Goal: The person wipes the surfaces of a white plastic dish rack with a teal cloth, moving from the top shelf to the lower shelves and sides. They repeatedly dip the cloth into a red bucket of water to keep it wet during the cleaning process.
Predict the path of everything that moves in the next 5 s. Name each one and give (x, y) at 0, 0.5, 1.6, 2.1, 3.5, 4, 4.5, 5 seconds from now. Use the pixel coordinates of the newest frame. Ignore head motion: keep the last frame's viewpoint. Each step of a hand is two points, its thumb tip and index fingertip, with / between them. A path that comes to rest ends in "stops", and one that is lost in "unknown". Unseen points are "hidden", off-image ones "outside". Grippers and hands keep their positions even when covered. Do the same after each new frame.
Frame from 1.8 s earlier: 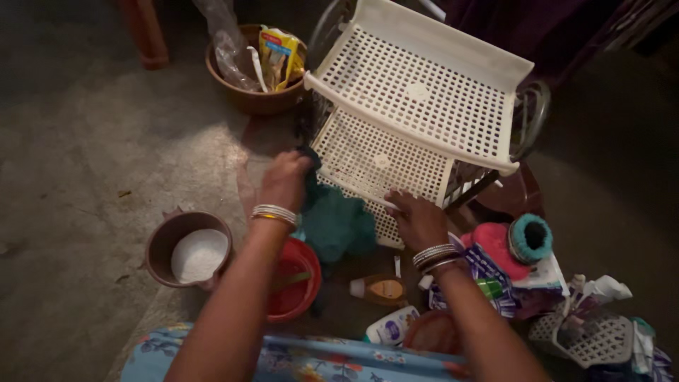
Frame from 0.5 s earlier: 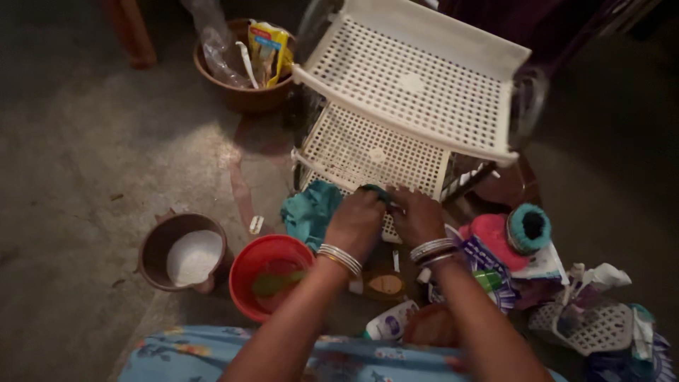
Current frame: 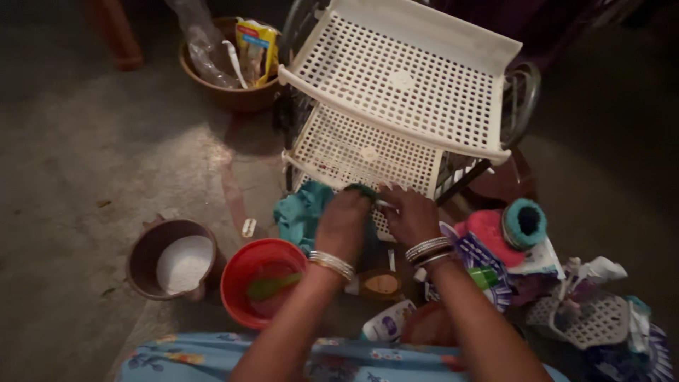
white plastic three-tier rack: (378, 138) (382, 140) (387, 142) (384, 142) (409, 155) (410, 159) (402, 159) (392, 139)
teal cloth: (310, 212) (328, 217) (366, 215) (373, 213) (403, 184) (385, 183) (352, 178) (346, 238)
left hand: (357, 210)/(364, 200) (295, 170)/(300, 162) (340, 129)/(357, 114) (359, 137)/(375, 122) (397, 54)/(389, 50) (352, 35)/(344, 20) (323, 25)/(316, 32) (338, 150)/(331, 146)
right hand: (384, 205)/(380, 193) (379, 213)/(384, 186) (459, 146)/(473, 137) (463, 146)/(473, 135) (524, 109)/(517, 106) (521, 116)/(513, 115) (513, 126)/(507, 126) (504, 137)/(499, 121)

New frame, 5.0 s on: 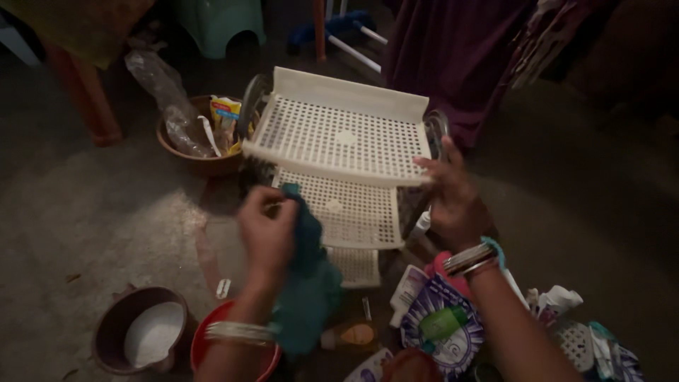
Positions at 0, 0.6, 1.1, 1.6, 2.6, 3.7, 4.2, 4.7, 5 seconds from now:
white plastic three-tier rack: (337, 186) (334, 191) (334, 191) (332, 186) (341, 206) (354, 208) (350, 212) (352, 209) (352, 205)
teal cloth: (306, 278) (288, 285) (330, 297) (301, 276) (329, 266) (304, 252) (281, 250) (289, 258) (272, 256)
left hand: (292, 199)/(286, 196) (346, 246)/(351, 236) (313, 283)/(316, 274) (249, 250)/(269, 243) (326, 207)/(320, 215) (307, 180)/(305, 174) (332, 200)/(325, 181) (361, 220)/(358, 209) (322, 191)/(316, 188)
right hand: (426, 177)/(419, 165) (338, 285)/(367, 251) (352, 301)/(354, 263) (356, 246)/(356, 232) (373, 208)/(378, 195) (385, 224)/(384, 195) stops

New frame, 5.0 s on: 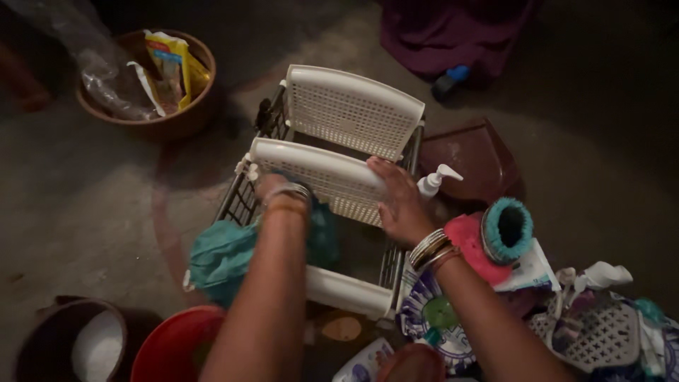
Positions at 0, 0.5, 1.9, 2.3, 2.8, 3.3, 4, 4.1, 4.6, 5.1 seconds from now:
teal cloth: (233, 255) (247, 261) (246, 250) (249, 248) (239, 249) (234, 247) (229, 253) (229, 254) (230, 257) (235, 247)
left hand: (292, 163)/(285, 159) (371, 174)/(363, 167) (351, 192)/(326, 181) (361, 188)/(363, 190) (370, 204)/(365, 207) (316, 202)/(313, 188) (287, 177)/(292, 184) (279, 174)/(281, 180) (277, 177)/(278, 184) (292, 162)/(274, 161)
right hand: (381, 207)/(371, 162) (380, 206)/(368, 163) (373, 196)/(366, 162) (375, 191)/(366, 159) (386, 178)/(364, 160) (383, 179)/(365, 158) (380, 185)/(365, 162) stops

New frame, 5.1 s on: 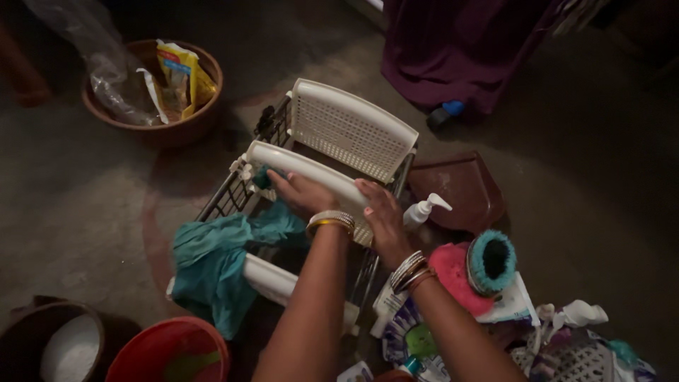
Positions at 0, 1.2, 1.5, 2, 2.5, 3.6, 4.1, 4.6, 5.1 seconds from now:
white plastic three-tier rack: (314, 193) (314, 191) (310, 191) (311, 183) (312, 188) (311, 185) (312, 185) (313, 184) (313, 177)
teal cloth: (221, 255) (221, 251) (212, 255) (210, 239) (210, 247) (210, 241) (199, 248) (198, 246) (186, 231)
left hand: (288, 176)/(270, 173) (299, 183)/(284, 171) (307, 183)/(288, 182) (298, 177)/(275, 168) (306, 181)/(282, 179) (296, 169)/(275, 153) (294, 179)/(282, 179) (275, 173)/(278, 170) (267, 155)/(281, 149)
right hand: (369, 210)/(360, 183) (365, 207)/(358, 180) (363, 207)/(356, 180) (364, 205)/(358, 178) (366, 205)/(359, 177) (367, 203)/(360, 176) (366, 203)/(361, 175) (367, 200)/(360, 173) (364, 197)/(360, 171)

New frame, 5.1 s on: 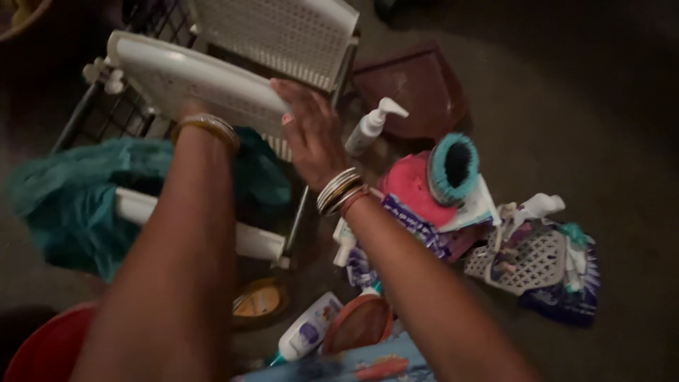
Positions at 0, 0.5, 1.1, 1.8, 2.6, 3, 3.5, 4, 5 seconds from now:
white plastic three-tier rack: (208, 100) (206, 96) (244, 126) (205, 77) (223, 76) (208, 84) (223, 82) (216, 83) (205, 84)
teal cloth: (85, 196) (87, 192) (167, 170) (179, 249) (145, 206) (168, 210) (145, 243) (151, 265) (141, 222)
left hand: (165, 79)/(185, 68) (211, 93)/(229, 100) (77, 76)/(108, 67) (123, 173)/(140, 161) (216, 199)/(211, 173) (289, 173)/(293, 169) (150, 164)/(151, 150) (175, 256)/(191, 248) (253, 167)/(238, 147)
right hand: (288, 116)/(275, 80) (292, 123)/(276, 78) (292, 171)/(319, 139) (316, 149)/(336, 132) (322, 145)/(344, 123) (320, 156)/(329, 130) (320, 146)/(339, 123) stops

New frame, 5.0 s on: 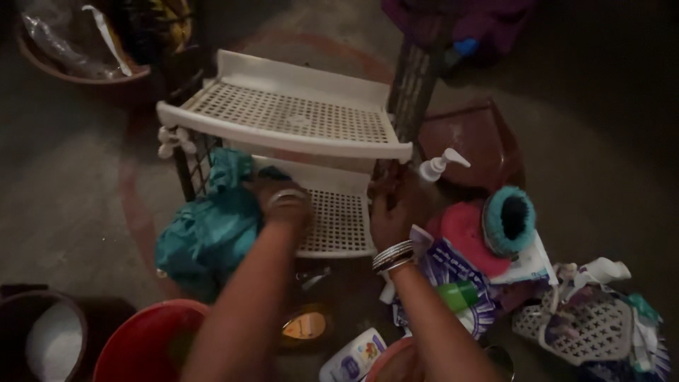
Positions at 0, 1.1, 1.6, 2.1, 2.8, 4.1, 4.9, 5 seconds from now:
white plastic three-tier rack: (297, 119) (296, 101) (311, 113) (288, 124) (283, 121) (283, 128) (283, 101) (282, 99)
teal cloth: (214, 228) (204, 221) (203, 212) (226, 224) (224, 227) (226, 228) (208, 210) (212, 213)
left hand: (315, 193)/(304, 174) (308, 164)/(302, 160) (296, 164)/(299, 161) (338, 182)/(335, 177) (334, 186)/(335, 184) (337, 202)/(335, 196) (307, 198)/(304, 191) (326, 199)/(322, 196)
right hand: (386, 186)/(399, 164) (377, 170)/(384, 151) (386, 178)/(394, 161) (374, 186)/(381, 170) (373, 183)/(376, 169) (372, 181)/(386, 157) (374, 170)/(374, 146) (372, 167)/(377, 145)

